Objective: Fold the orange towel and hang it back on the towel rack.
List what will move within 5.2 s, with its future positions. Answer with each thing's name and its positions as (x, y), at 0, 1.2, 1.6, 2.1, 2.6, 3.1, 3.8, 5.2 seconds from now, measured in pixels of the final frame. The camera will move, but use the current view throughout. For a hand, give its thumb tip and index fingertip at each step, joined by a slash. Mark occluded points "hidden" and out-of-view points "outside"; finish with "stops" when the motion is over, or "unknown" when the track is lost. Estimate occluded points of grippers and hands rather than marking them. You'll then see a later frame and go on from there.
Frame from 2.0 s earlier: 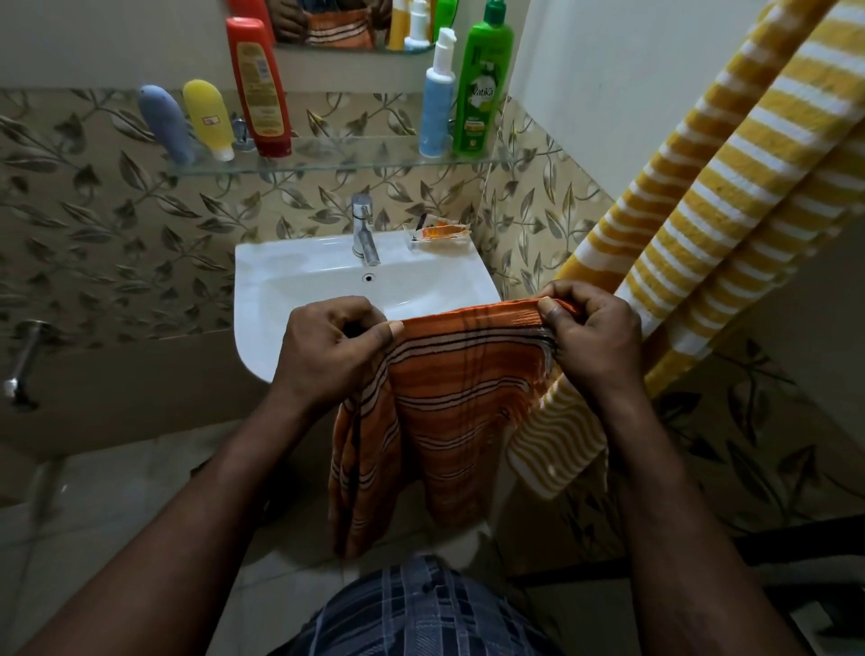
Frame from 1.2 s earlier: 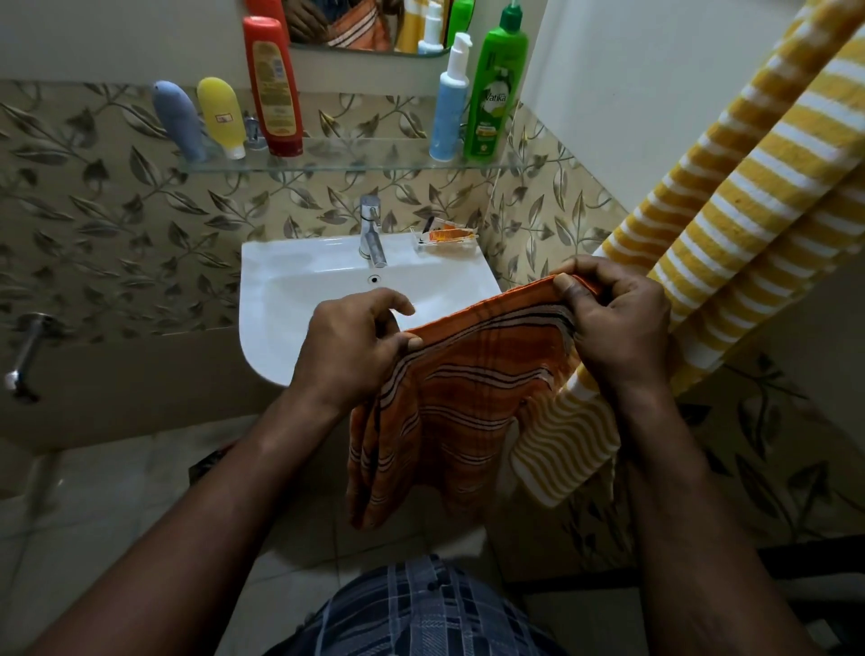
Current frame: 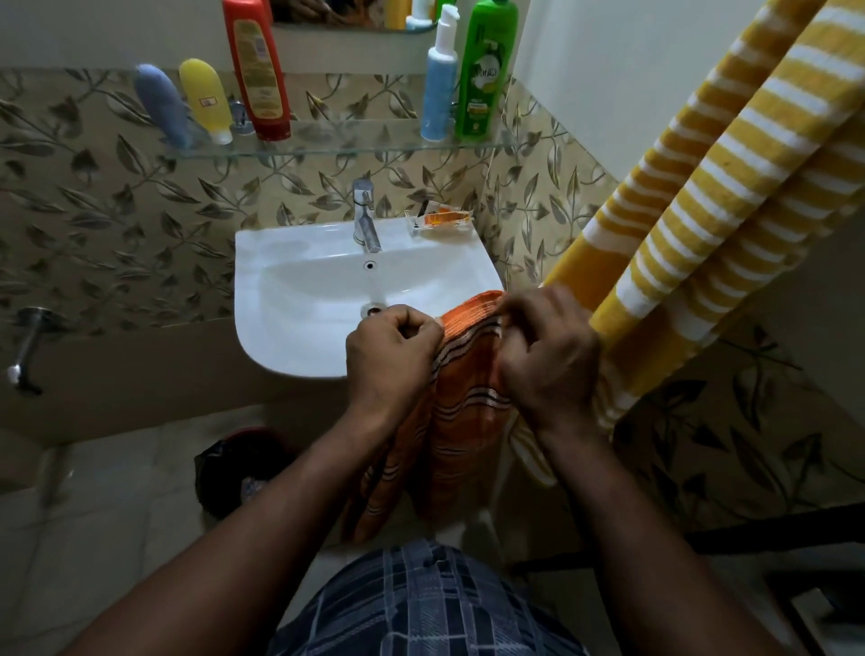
orange striped towel: (446, 413) (452, 436) (437, 412) (419, 396) (438, 374) (454, 377) (454, 387) (467, 391)
left hand: (436, 321)/(441, 335) (440, 367)/(434, 356) (421, 328)/(429, 313) (396, 292)/(402, 284) (424, 304)/(435, 288) (462, 303)/(457, 291) (488, 321)/(471, 316) (487, 312)/(471, 315)
right hand: (522, 321)/(507, 299) (478, 348)/(469, 343) (499, 319)/(488, 313) (498, 283)/(486, 278) (489, 263)/(475, 255) (515, 258)/(502, 247) (525, 269)/(513, 259) (533, 265)/(520, 251)

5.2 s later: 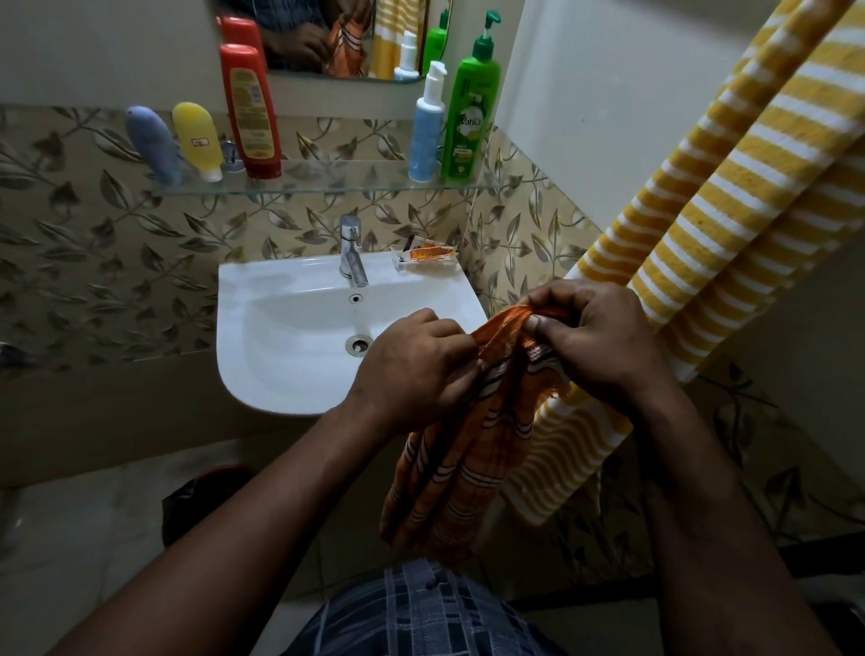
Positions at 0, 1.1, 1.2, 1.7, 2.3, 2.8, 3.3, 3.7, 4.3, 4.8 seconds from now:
orange striped towel: (466, 440) (465, 449) (466, 450) (463, 437) (464, 436) (448, 438) (438, 435) (437, 433) (451, 442) (435, 454)
left hand: (485, 361)/(468, 362) (458, 372)/(459, 356) (466, 373)/(465, 347) (458, 343)/(449, 335) (457, 346)/(455, 346) (442, 350)/(423, 360) (426, 339)/(405, 348) (428, 341)/(417, 328) (443, 380)/(425, 375) (431, 361)/(430, 374)
right hand: (528, 317)/(517, 305) (528, 335)/(519, 320) (530, 333)/(521, 318) (525, 333)/(515, 321) (537, 334)/(527, 322) (530, 337)/(520, 327) (522, 346)/(516, 335) (513, 345)/(510, 332) (527, 342)/(514, 334) (520, 361)/(515, 334)

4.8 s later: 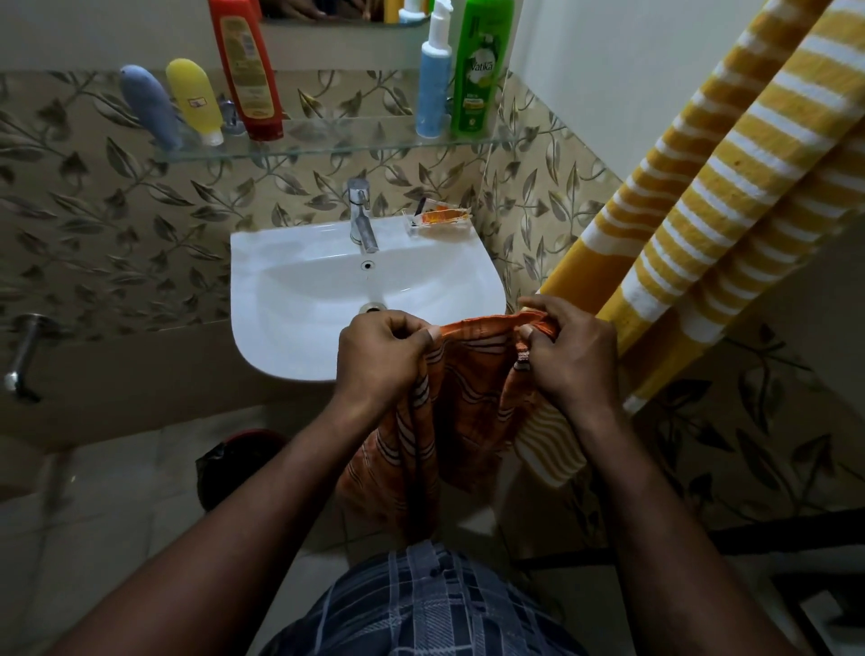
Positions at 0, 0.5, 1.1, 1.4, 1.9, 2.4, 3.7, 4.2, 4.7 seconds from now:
orange striped towel: (439, 419) (426, 451) (437, 451) (447, 429) (461, 414) (484, 423) (456, 397) (431, 403) (444, 405)
left hand: (435, 326)/(433, 340) (448, 360)/(445, 358) (403, 365)/(406, 354) (392, 352)/(398, 343) (459, 338)/(454, 346) (491, 353)/(488, 346) (410, 313)/(398, 333) (397, 315)/(381, 336) (409, 314)/(412, 316)
right hand: (528, 325)/(523, 297) (466, 366)/(456, 361) (458, 371)/(444, 363) (504, 343)/(488, 333) (508, 328)/(494, 320) (521, 317)/(506, 309) (539, 306)/(531, 295) (532, 309)/(521, 300) (536, 315)/(526, 304)

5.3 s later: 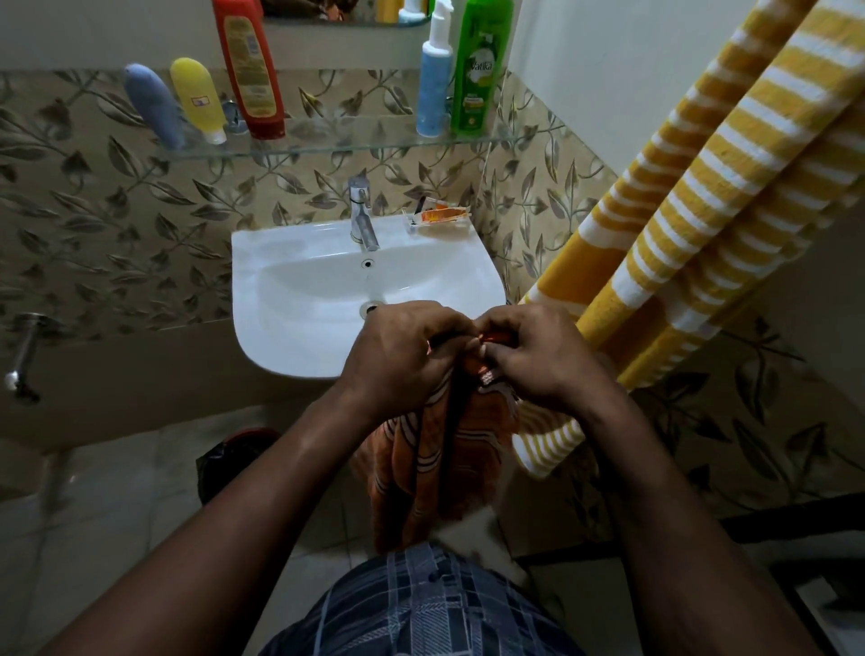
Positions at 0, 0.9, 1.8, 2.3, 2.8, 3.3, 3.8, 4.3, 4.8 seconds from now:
orange striped towel: (439, 446) (455, 410) (460, 433) (468, 421) (458, 399) (450, 401) (468, 404) (458, 396) (444, 390)
left hand: (469, 335)/(471, 326) (442, 324)/(438, 312) (492, 379)/(474, 367) (425, 366)/(405, 373) (379, 326)/(356, 343) (358, 344)/(333, 359) (331, 365)/(320, 373) (319, 339)/(313, 345) (313, 323)/(305, 330)
right hand: (482, 344)/(466, 338) (497, 326)/(484, 315) (517, 321)/(498, 312) (552, 320)/(536, 311) (551, 310)/(543, 297) (572, 304)/(558, 294) (587, 298)/(568, 287) (582, 298)/(563, 286) (571, 293)/(555, 282)

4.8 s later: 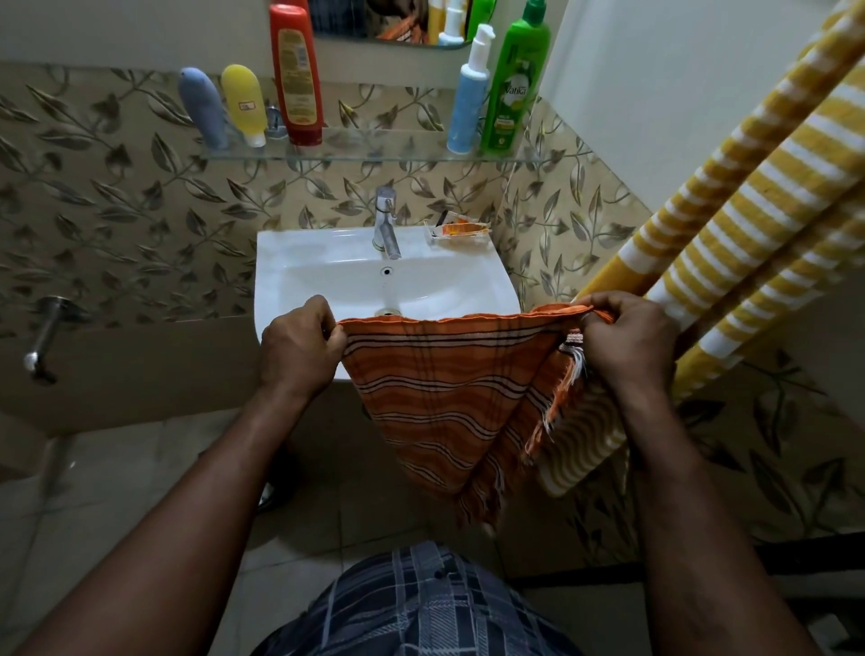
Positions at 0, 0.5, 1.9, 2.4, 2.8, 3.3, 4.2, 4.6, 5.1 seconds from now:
orange striped towel: (462, 399) (451, 398) (467, 398) (455, 393) (448, 391) (445, 388) (420, 421) (431, 446) (432, 470)
left hand: (337, 325)/(329, 332) (311, 318)/(314, 326) (333, 330)/(328, 334) (323, 313)/(323, 321) (321, 311)/(314, 324) (312, 297)/(307, 294) (358, 333)/(358, 347) (378, 382)/(375, 389) (396, 418)/(392, 413)
right hand: (592, 313)/(577, 301) (580, 315)/(567, 301) (599, 310)/(583, 297) (594, 311)/(581, 298) (590, 315)/(577, 301) (585, 316)/(571, 304) (543, 353)/(534, 342) (522, 391)/(513, 379) (486, 441)/(466, 429)

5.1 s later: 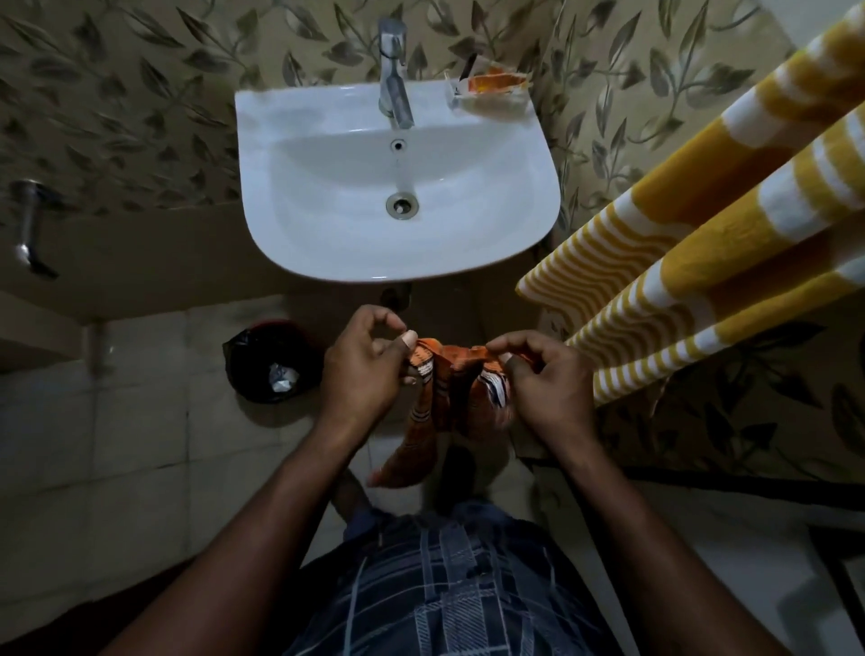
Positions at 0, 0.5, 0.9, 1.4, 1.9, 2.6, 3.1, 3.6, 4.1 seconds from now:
orange striped towel: (449, 392) (473, 379) (474, 378) (473, 395) (458, 399) (461, 393) (438, 381) (438, 373) (457, 367)
left hand: (409, 334)/(404, 330) (465, 330)/(455, 317) (468, 325)/(447, 312) (465, 315)/(444, 317) (464, 313)/(447, 311) (457, 306)/(461, 295) (454, 286)/(453, 280) (456, 274)/(454, 263) (468, 275)/(451, 260)
right hand: (512, 361)/(490, 349) (486, 336)/(493, 331) (491, 327)/(500, 313) (483, 313)/(497, 310) (477, 314)/(490, 309) (477, 310)/(488, 292) (478, 292)/(486, 274) (480, 279)/(489, 262) (472, 278)/(495, 260)

